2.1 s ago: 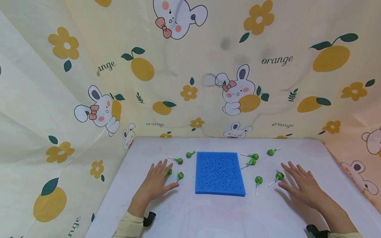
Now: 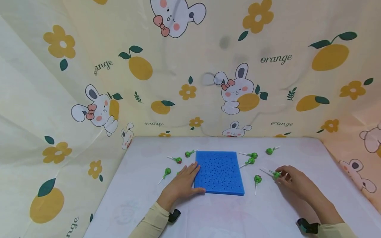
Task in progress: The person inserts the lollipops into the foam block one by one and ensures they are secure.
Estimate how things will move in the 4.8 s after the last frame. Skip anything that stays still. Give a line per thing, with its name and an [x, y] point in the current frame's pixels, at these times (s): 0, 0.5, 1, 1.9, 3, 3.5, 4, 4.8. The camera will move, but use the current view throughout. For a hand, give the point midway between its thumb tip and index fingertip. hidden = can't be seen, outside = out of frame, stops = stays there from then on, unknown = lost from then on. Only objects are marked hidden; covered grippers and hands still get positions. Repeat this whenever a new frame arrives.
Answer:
green lollipop: [277, 175] [267, 169] [257, 162] [237, 157] [218, 154] [214, 153] [212, 153] [209, 155]
right hand: [280, 176] [270, 171] [259, 164] [240, 157] [220, 155] [216, 154] [214, 154] [211, 155]

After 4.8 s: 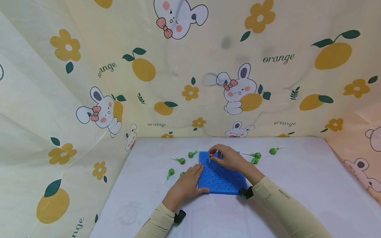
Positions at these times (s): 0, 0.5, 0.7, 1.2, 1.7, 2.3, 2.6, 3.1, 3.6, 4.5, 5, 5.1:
right hand: [214, 156] [213, 156] [212, 156] [212, 157] [213, 156] [231, 156] [240, 155] [253, 154] [258, 156] [258, 161] stops

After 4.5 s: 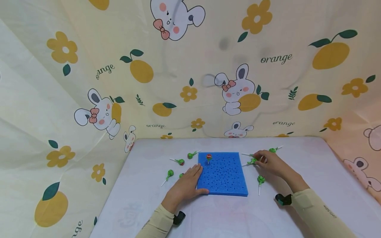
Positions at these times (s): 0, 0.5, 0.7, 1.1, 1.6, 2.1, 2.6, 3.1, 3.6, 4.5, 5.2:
green lollipop: [254, 161] [255, 162] [254, 162] [255, 162] [255, 160] [255, 158] [253, 157] [252, 154] [247, 152] [235, 153] [229, 153]
right hand: [257, 161] [257, 163] [258, 164] [258, 164] [258, 161] [257, 159] [255, 157] [255, 154] [250, 154] [238, 154] [231, 154]

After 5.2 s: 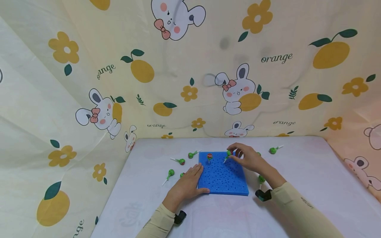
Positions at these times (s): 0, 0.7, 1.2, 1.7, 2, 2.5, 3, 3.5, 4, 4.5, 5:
green lollipop: [229, 153] [226, 154] [224, 154] [222, 155] stops
right hand: [232, 154] [229, 155] [227, 155] [225, 156] [224, 157] [224, 158] [224, 158] [224, 157] [228, 157] [236, 159] [248, 162]

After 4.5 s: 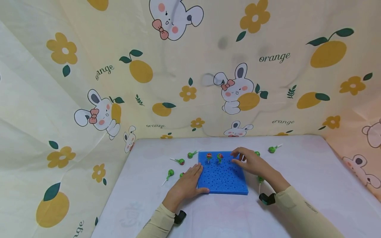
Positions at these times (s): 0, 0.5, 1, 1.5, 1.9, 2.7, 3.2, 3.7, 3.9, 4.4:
green lollipop: [261, 179] [261, 179] [261, 179] [261, 179] [261, 178] [260, 177] [258, 174] [256, 169] [255, 167] [248, 159]
right hand: [236, 159] [247, 161] [257, 167] [262, 173] [262, 177] [260, 177] [259, 175] [257, 170] [255, 167] [250, 159]

